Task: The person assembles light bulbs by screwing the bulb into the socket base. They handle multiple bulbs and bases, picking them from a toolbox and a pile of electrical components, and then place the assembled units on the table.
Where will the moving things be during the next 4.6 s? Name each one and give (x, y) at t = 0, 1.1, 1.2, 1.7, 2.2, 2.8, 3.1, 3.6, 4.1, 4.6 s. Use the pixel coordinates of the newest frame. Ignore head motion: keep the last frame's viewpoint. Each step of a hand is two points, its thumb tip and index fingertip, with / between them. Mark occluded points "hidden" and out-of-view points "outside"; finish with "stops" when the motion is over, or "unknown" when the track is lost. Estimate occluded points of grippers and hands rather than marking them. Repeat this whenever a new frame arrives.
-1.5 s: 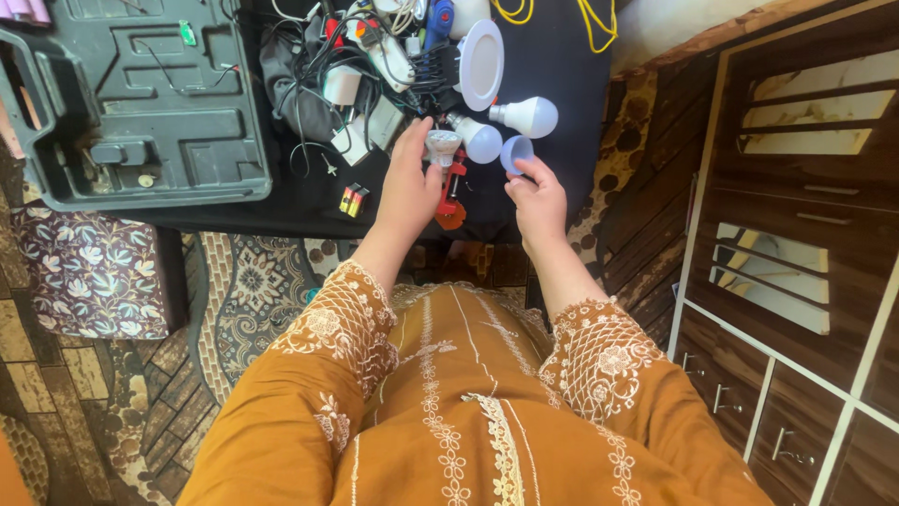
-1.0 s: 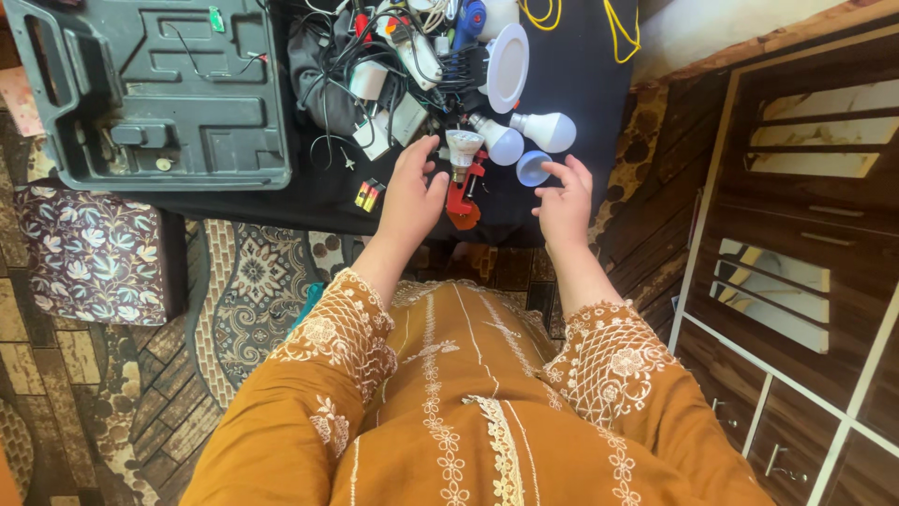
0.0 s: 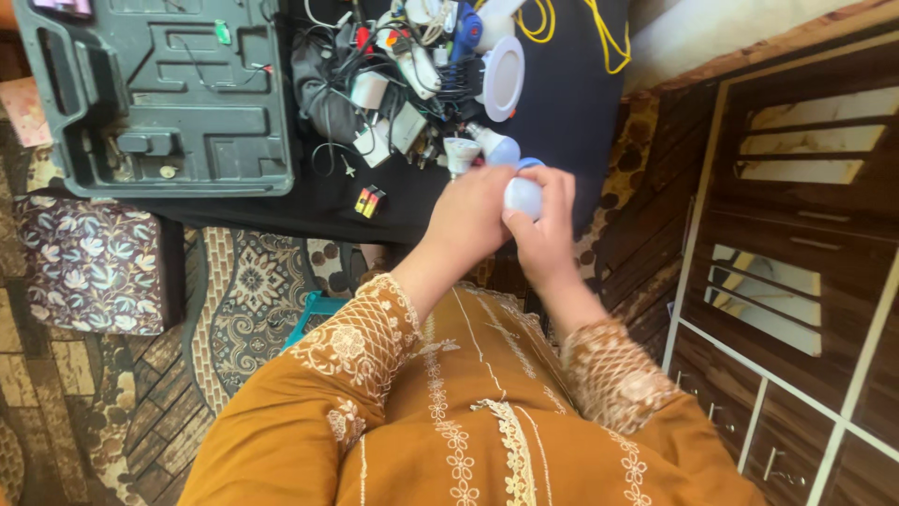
bluish translucent bulb dome: (531, 164) (531, 164) (531, 164) (531, 164) (548, 175) (454, 9) (424, 35) stops
white translucent bulb dome: (523, 198) (526, 88) (488, 83) (453, 59) stops
white LED bulb base: hidden (444, 214) (432, 213) (406, 198) (439, 178) (404, 197) (402, 201) (406, 202) (464, 198) (561, 123)
left hand: (511, 205)/(511, 174) (468, 233)/(446, 202) (458, 229)/(433, 201) (424, 212)/(398, 184) (442, 197)/(424, 152) (410, 213)/(390, 174) (406, 215)/(389, 177) (411, 218)/(392, 175) (459, 215)/(442, 162) (481, 181)/(448, 168)
right hand: (510, 213)/(524, 177) (514, 98)/(544, 67) (477, 101)/(499, 58) (535, 128)/(549, 101) (529, 186)/(561, 161) (447, 39)/outside (425, 65)/(439, 9) (418, 64)/outside (458, 214)/(460, 189) (556, 133)/(564, 109)

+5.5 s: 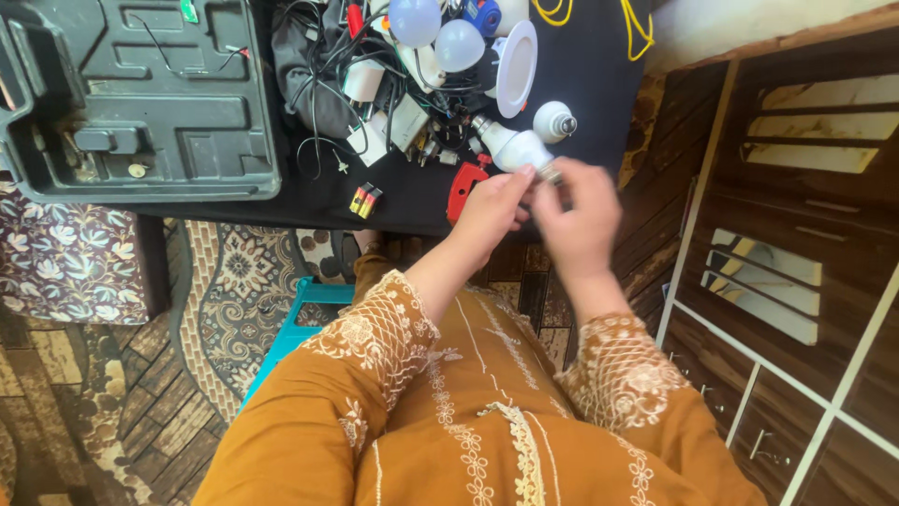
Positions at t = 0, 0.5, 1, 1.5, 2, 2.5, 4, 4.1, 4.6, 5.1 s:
white LED bulb base: (532, 156) (567, 84) (585, 87) stops
short thin wire: (174, 72) (174, 72) (174, 72) (212, 113) (256, 163) (494, 173) (530, 180) (512, 156) (416, 188) (441, 153)
left hand: (526, 170)/(537, 191) (462, 198)/(468, 202) (344, 176)/(344, 161) (204, 194)/(206, 180) (254, 133)/(275, 132) (394, 129)/(421, 87) (518, 194)/(527, 188) (472, 163)/(483, 163) (385, 108)/(419, 121) (305, 101)/(357, 124)
right hand: (545, 184)/(556, 168) (568, 88)/(595, 61) (398, 104)/(390, 90) (255, 97)/(248, 86) (285, 182)/(267, 168) (497, 215)/(492, 198) (561, 176)/(548, 149) (551, 192)/(527, 162) (436, 245)/(424, 237) (571, 149)/(541, 148)

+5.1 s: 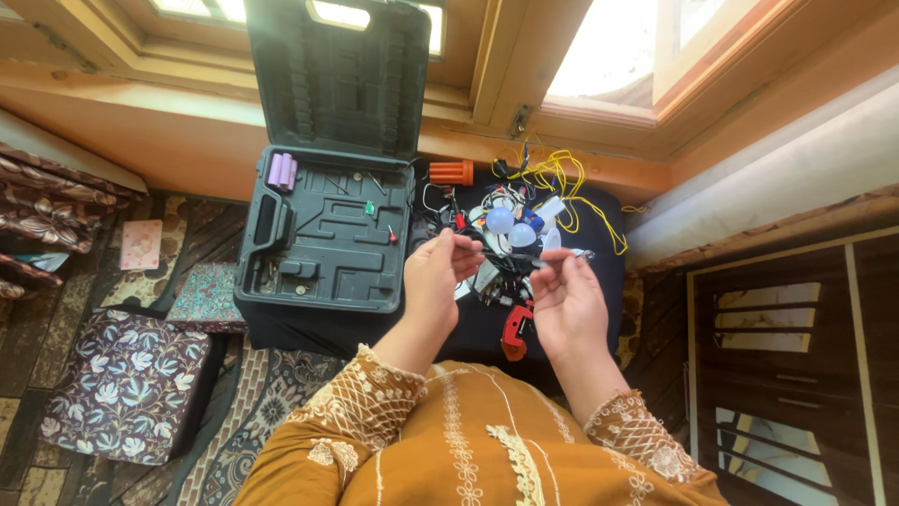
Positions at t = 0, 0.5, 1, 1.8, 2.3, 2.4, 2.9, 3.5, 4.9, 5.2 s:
short thin wire: (508, 256) (515, 257) (529, 256) (511, 314) (532, 293) (530, 288) hidden hidden hidden hidden
left hand: (445, 228)/(467, 241) (484, 245)/(468, 274) (472, 239)/(493, 253) (464, 307)/(467, 316) (473, 314)/(470, 313) (464, 315)/(463, 314) (377, 291)/(378, 286) (249, 275)/(256, 270) (255, 285)/(266, 283) (236, 268)/(257, 262)
right hand: (575, 256)/(560, 255) (554, 256)/(545, 253) (550, 264)/(541, 260) (558, 309)/(559, 312) (562, 277)/(561, 274) (559, 277)/(559, 270) (513, 256)/(510, 251) (305, 252)/(306, 245) (279, 266)/(277, 259) (260, 253)/(261, 247)

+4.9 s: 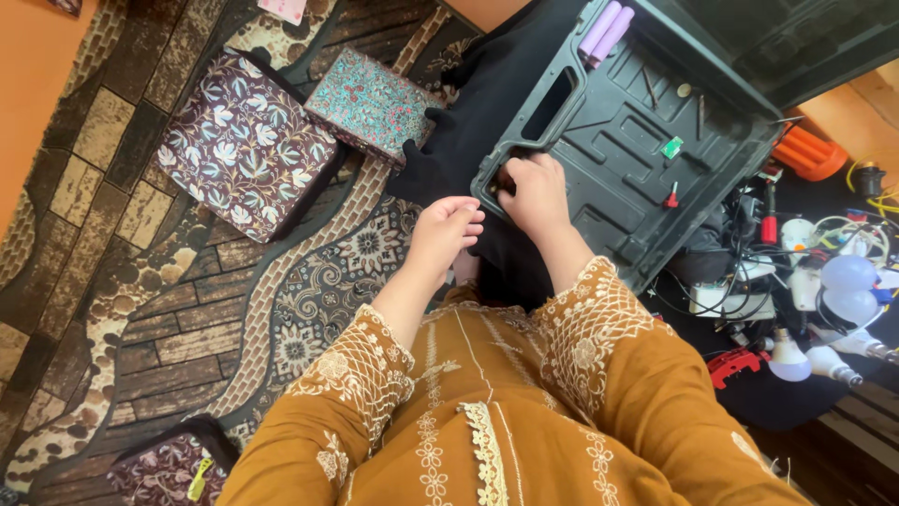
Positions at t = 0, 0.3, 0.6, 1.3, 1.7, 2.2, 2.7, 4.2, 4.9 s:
small dark metal screws: hidden (500, 181) (452, 206) (471, 200) (452, 205) (449, 219) (470, 225) (489, 267) hidden
small round metal disc: (509, 217) (509, 217) (509, 217) (509, 217) hidden hidden hidden hidden (662, 281)
left hand: (472, 206)/(479, 202) (462, 174)/(485, 175) (449, 176)/(462, 189) (464, 167)/(480, 180) (449, 170)/(458, 190) (448, 182)/(453, 204) (470, 195)/(483, 207) (485, 238)/(496, 249) (653, 287)/(657, 286)
right hand: (504, 190)/(508, 181) (515, 184)/(517, 174) (500, 191)/(502, 191) (505, 180)/(506, 179) (494, 192)/(493, 200) (498, 188)/(496, 194) (530, 219)/(516, 208) (540, 205)/(539, 209) (683, 279)/(681, 288)

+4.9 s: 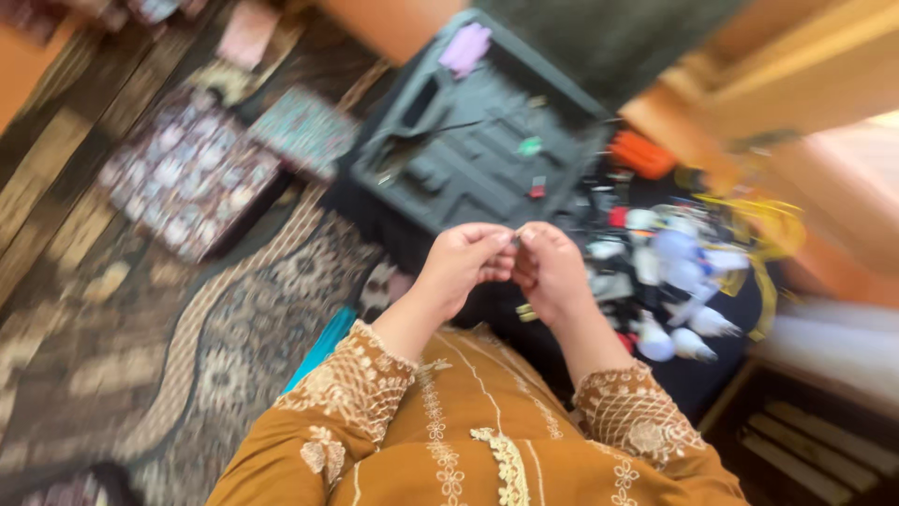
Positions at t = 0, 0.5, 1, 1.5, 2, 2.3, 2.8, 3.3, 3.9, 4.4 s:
small dark metal screws: hidden hidden hidden hidden hidden hidden (712, 341) (666, 317) (652, 313) (644, 311)
small round metal disc: (517, 238) (732, 337) (749, 354) (767, 370) (766, 367) (765, 365) (764, 363) (663, 303) hidden hidden
left hand: (500, 234)/(509, 238) (722, 339)/(714, 340) (756, 369)/(756, 372) (755, 361)/(743, 366) (770, 359)/(766, 360) (773, 361)/(767, 363) (679, 266)/(745, 312) (651, 238)/(705, 294) (625, 323)/(624, 317) (591, 266)/(598, 278)
right hand: (528, 231)/(527, 239) (753, 340)/(740, 342) (765, 377)/(758, 359) (781, 389)/(781, 379) (776, 375)/(777, 365) (789, 376)/(789, 366) (798, 348)/(767, 337) (867, 382)/(734, 297) (627, 320)/(606, 300) (678, 317)/(657, 301)

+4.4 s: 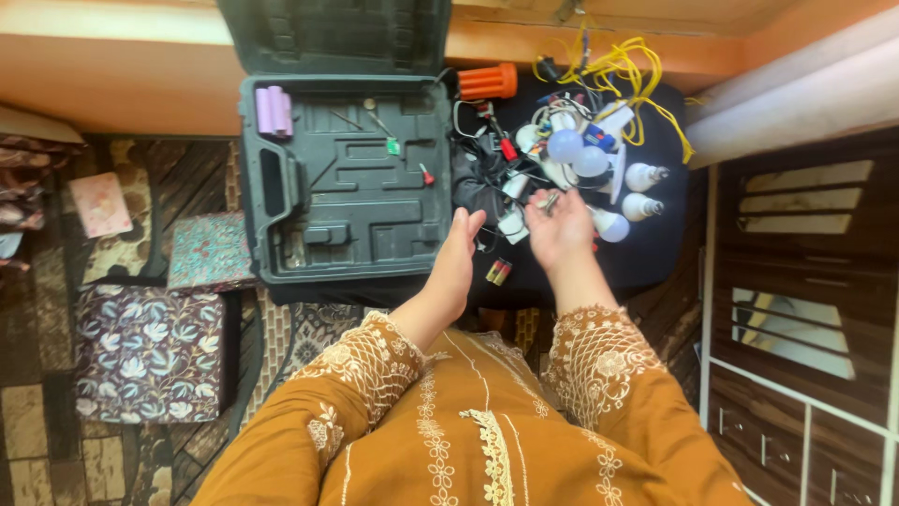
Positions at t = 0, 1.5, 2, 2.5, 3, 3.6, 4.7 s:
purple cylindrical battery: (287, 114) hidden (331, 107) (339, 104) stops
purple cylindrical battery: (277, 108) hidden (312, 111) (329, 110) stops
purple cylindrical battery: (264, 110) (240, 85) (284, 106) (320, 117) stops
left hand: (460, 214)/(483, 212) (283, 107)/(236, 82) (309, 116)/(252, 88) (288, 106)/(242, 93) (289, 110)/(262, 104) (286, 112)/(262, 107) (282, 112)/(251, 101)
right hand: (575, 188)/(552, 187) (368, 247)/(348, 197) (372, 241)/(346, 193) stops

